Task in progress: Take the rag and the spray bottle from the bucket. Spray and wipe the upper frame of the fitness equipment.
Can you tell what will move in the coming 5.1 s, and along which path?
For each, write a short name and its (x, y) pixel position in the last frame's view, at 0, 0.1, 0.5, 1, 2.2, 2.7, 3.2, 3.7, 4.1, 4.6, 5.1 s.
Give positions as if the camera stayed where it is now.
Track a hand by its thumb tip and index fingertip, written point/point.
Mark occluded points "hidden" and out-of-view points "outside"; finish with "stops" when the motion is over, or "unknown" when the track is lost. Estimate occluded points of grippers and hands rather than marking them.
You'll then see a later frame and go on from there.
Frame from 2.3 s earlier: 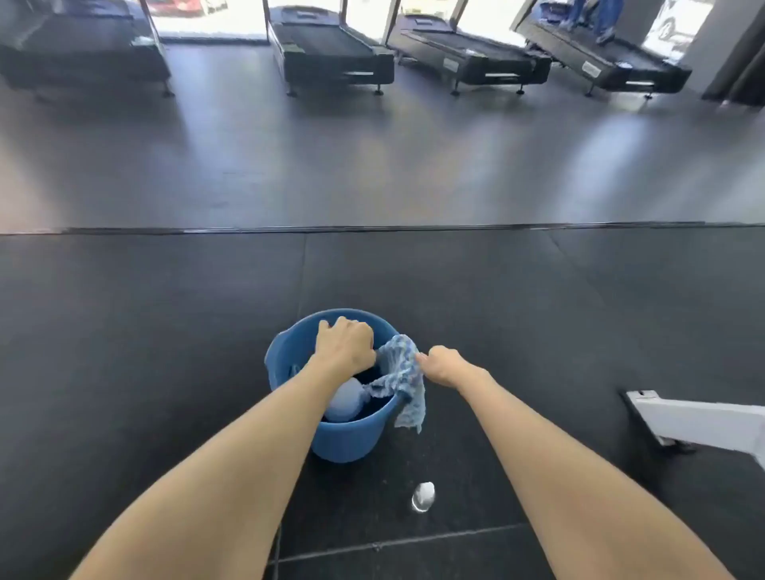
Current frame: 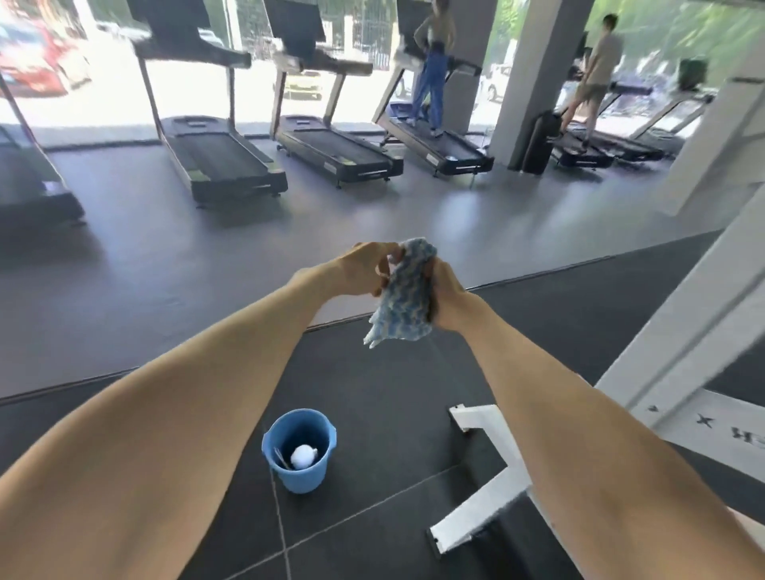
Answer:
blue-and-white rag: (404, 295) (424, 306) (696, 472) outside hidden outside outside outside outside outside outside
left hand: (379, 278)/(398, 268) (392, 286)/(415, 276) (643, 397)/(653, 372) outside unknown

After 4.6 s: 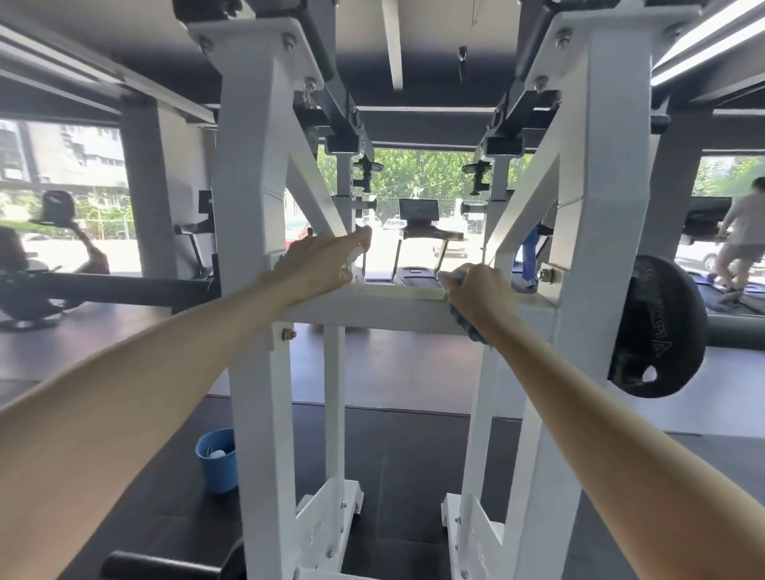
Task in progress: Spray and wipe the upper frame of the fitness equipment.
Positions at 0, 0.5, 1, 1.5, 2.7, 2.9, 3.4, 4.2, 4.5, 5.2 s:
blue-and-white rag: (460, 311) (415, 310) (375, 309) (369, 317) hidden hidden hidden (349, 315) (350, 290) (525, 299)
small clear spray bottle: (295, 271) (259, 265) hidden hidden (319, 272) (332, 276) (288, 283) (215, 295) (234, 301) (384, 299)
left hand: (342, 265)/(360, 248) (276, 262)/(275, 219) (258, 275)/(285, 250) (248, 274)/(274, 252) (357, 245)/(345, 259) (373, 224)/(358, 269) (372, 262)/(346, 289) (251, 250)/(245, 285) (271, 254)/(257, 292) (421, 249)/(404, 291)
right hand: (452, 273)/(451, 298) (288, 272)/(296, 281) (355, 273)/(363, 284) (350, 273)/(354, 282) (462, 281)/(462, 286) (508, 282)/(507, 288) (484, 279)/(481, 287) (309, 293)/(308, 291) (359, 306)/(350, 283) (531, 323)/(513, 291)

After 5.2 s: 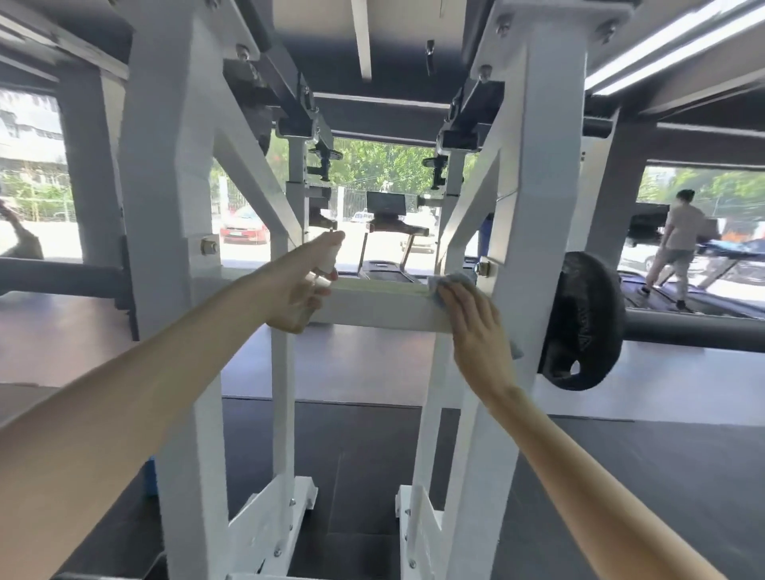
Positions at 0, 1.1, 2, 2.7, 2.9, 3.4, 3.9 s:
blue-and-white rag: (460, 293) (555, 192) (523, 100) (573, 26) (631, 41) (548, 114) (536, 204)
small clear spray bottle: (311, 289) (413, 236) (409, 179) (411, 160) (414, 150) (435, 166) (445, 204)
left hand: (352, 237)/(333, 281) (452, 179)/(442, 220) (454, 107)/(441, 165) (453, 90)/(441, 146) (456, 78)/(448, 128) (480, 99)/(466, 157) (486, 144)/(477, 194)
right hand: (465, 317)/(449, 284) (484, 193)/(480, 200) (494, 123)/(505, 116) (527, 25)/outside (617, 35)/outside (535, 131)/(526, 107) (519, 236)/(526, 193)

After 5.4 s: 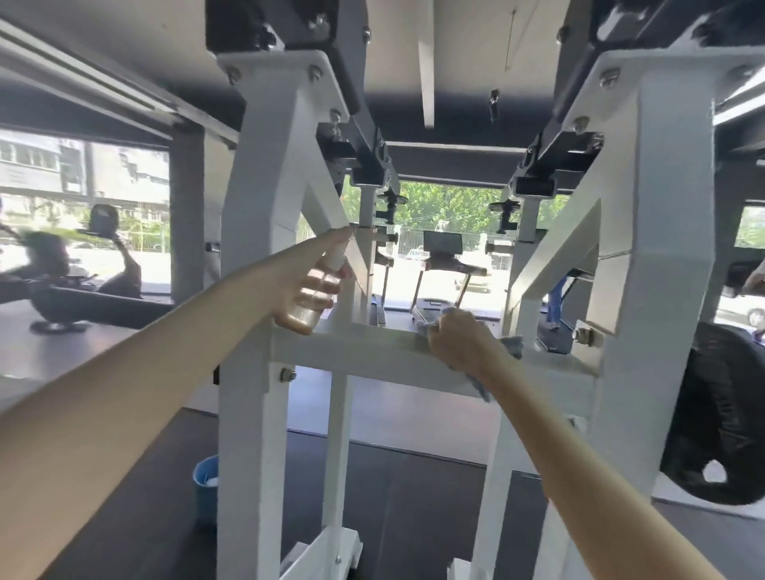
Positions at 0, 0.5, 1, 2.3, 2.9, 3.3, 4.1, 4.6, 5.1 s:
blue-and-white rag: (493, 356) (348, 329) (309, 251) (286, 120) (263, 56) (357, 85) (355, 107) (342, 117) (311, 110)
small clear spray bottle: (314, 295) (189, 293) (187, 323) (179, 201) (183, 163) (196, 136) (238, 131) (224, 137) (211, 143)
left hand: (356, 234)/(343, 281) (230, 223)/(225, 275) (229, 260)/(217, 290) (202, 123)/(209, 165) (210, 83)/(215, 123) (226, 66)/(225, 110) (271, 61)/(267, 110) (261, 72)/(257, 120) (251, 76)/(241, 125)
right hand: (430, 319)/(443, 324) (289, 306)/(301, 314) (298, 240)/(297, 235) (267, 116)/(245, 100) (210, 52)/(200, 41) (337, 79)/(308, 60) (366, 93)/(353, 93) (356, 109)/(357, 94) (319, 129)/(315, 103)

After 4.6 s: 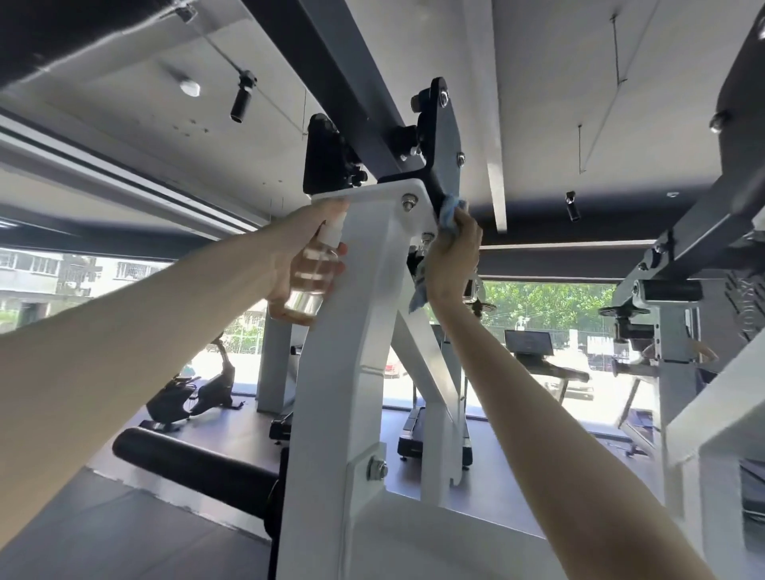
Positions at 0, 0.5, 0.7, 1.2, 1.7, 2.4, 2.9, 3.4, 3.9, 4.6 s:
blue-and-white rag: (438, 239) (404, 236) (404, 273) (379, 325) (365, 404) (387, 247) (403, 185) (442, 193) (441, 195) (449, 202)
small clear spray bottle: (311, 277) (296, 286) (308, 292) (318, 308) (282, 330) (272, 271) (271, 239) (313, 229) (307, 174) (294, 66)
left hand: (355, 207)/(348, 257) (344, 213)/(330, 264) (351, 219)/(341, 272) (364, 240)/(354, 288) (330, 259)/(319, 310) (303, 204)/(303, 268) (301, 140)/(304, 211) (348, 133)/(341, 205) (393, 48)/(367, 131) outside
right hand: (454, 231)/(453, 215) (413, 255)/(408, 229) (414, 275)/(404, 251) (395, 311)/(381, 274) (374, 400)/(360, 380) (339, 250)/(327, 236) (383, 189)/(363, 162) (421, 193)/(407, 160) (421, 200)/(407, 164) (420, 192)/(411, 155)

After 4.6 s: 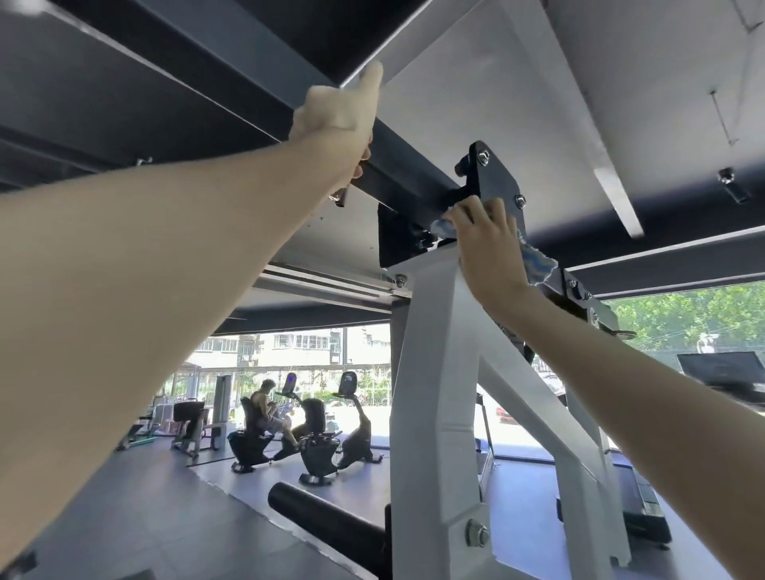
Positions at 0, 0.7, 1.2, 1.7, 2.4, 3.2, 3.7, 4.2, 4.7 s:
blue-and-white rag: (508, 249) (375, 158) (292, 79) (212, 33) outside outside outside outside outside
small clear spray bottle: (342, 189) (214, 139) (11, 116) outside outside outside outside outside outside
left hand: (370, 64)/(374, 124) (256, 40)/(257, 102) (94, 18)/(85, 83) outside outside outside outside outside outside
right hand: (477, 246)/(460, 217) (385, 118)/(379, 122) (304, 52)/(298, 52) (234, 18)/outside outside outside outside outside outside

